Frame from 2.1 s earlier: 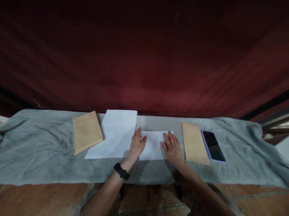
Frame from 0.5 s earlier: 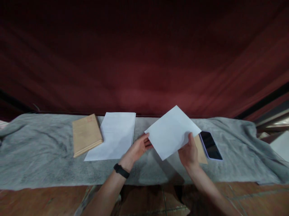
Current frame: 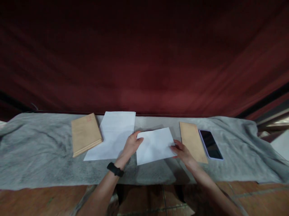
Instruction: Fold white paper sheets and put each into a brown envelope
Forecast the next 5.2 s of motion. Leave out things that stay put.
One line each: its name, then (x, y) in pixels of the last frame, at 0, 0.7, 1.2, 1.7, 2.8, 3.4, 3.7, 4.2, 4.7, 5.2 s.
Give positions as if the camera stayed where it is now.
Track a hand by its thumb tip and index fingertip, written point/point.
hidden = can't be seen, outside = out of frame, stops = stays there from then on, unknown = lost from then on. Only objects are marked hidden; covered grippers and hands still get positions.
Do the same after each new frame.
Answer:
left hand: (143, 139)/(143, 135) (159, 153)/(157, 141) (160, 154)/(158, 142) (160, 154)/(158, 142) (152, 143)/(147, 134) (152, 143)/(148, 133) (152, 146)/(148, 136) (158, 170)/(161, 154) (158, 178)/(161, 158) (158, 176)/(161, 157)
right hand: (172, 146)/(170, 141) (173, 150)/(171, 145) (161, 141)/(159, 134) (160, 144)/(158, 135) (163, 142)/(168, 133) (157, 146)/(160, 136) (159, 146)/(162, 136) (162, 148)/(161, 137) (163, 149)/(162, 137) (162, 150)/(162, 139)

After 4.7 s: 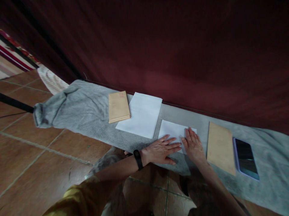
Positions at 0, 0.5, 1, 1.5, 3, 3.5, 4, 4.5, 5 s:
left hand: (175, 165)/(182, 150) (176, 163)/(182, 148) (178, 141)/(174, 128) (175, 134)/(172, 123) (177, 137)/(174, 125) (180, 145)/(181, 133) (187, 172)/(192, 157) (177, 144)/(176, 131) (176, 140)/(172, 125)
right hand: (183, 141)/(186, 130) (182, 142)/(186, 132) (183, 140)/(192, 131) (186, 141)/(195, 132) (180, 138)/(182, 129) (184, 136)/(184, 128) (185, 136)/(184, 128) (182, 137)/(186, 128) (186, 139)/(195, 131)

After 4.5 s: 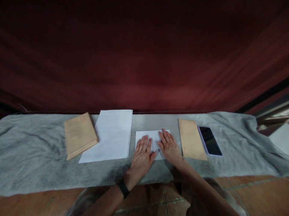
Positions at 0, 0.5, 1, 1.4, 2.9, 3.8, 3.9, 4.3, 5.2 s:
folded white paper sheet: (154, 145) (154, 145) (154, 145) (154, 145) (154, 145) (154, 145) (153, 145) (154, 147) (163, 135)
left hand: (155, 152)/(152, 140) (154, 148)/(147, 135) (154, 150)/(148, 136) (155, 150)/(148, 136) (157, 162)/(156, 148) (142, 137)/(142, 130) (142, 136)/(142, 131) (142, 134)/(141, 135) (153, 139)/(151, 133)
right hand: (159, 143)/(160, 133) (163, 144)/(168, 133) (159, 153)/(160, 140) (161, 152)/(164, 140) (159, 142)/(160, 133) (156, 150)/(158, 138) (155, 152)/(156, 140) (152, 160)/(152, 143) (180, 134)/(176, 131)

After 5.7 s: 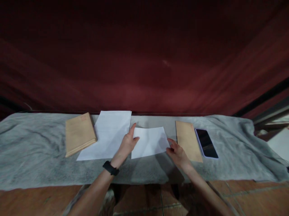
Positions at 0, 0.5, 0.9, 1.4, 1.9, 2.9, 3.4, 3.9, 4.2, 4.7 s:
left hand: (137, 138)/(134, 125) (137, 141)/(139, 128) (153, 150)/(152, 139) (151, 148)/(151, 137) (149, 146)/(144, 134) (146, 145)/(142, 135) (145, 144)/(139, 134) (165, 175)/(166, 156) (169, 184)/(169, 162) (150, 152)/(148, 140)
right hand: (169, 149)/(167, 140) (172, 158)/(165, 150) (167, 157)/(165, 152) (154, 142)/(154, 134) (156, 143)/(159, 133) (154, 146)/(156, 136) (161, 144)/(161, 136) (164, 143)/(161, 136) (159, 143)/(157, 136) (154, 147)/(151, 138)

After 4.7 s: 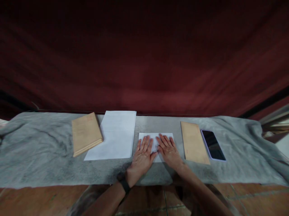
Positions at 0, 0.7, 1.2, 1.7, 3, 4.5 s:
right hand: (160, 147)/(157, 139) (164, 146)/(166, 136) (163, 151)/(164, 139) (165, 153)/(167, 141) (165, 152)/(161, 146) (165, 146)/(168, 136)

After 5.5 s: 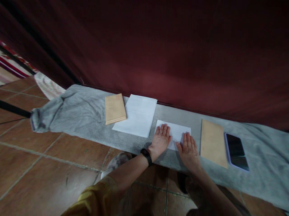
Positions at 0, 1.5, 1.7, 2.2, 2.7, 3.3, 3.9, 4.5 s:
folded white paper sheet: (173, 136) (172, 136) (172, 136) (172, 136) (171, 140) (173, 121) (174, 133) (172, 134)
left hand: (170, 136)/(169, 128) (168, 135)/(169, 126) (166, 132)/(166, 124) (165, 131)/(163, 121) (162, 130)/(162, 119) (165, 118)/(162, 113) (162, 138)/(171, 139) (165, 133)/(164, 134)
right hand: (178, 145)/(185, 135) (171, 140)/(170, 131) (169, 137)/(169, 128) (179, 130)/(178, 123) (174, 129)/(174, 126) (191, 120)/(191, 122) (188, 139)/(182, 137) (183, 140)/(180, 141)

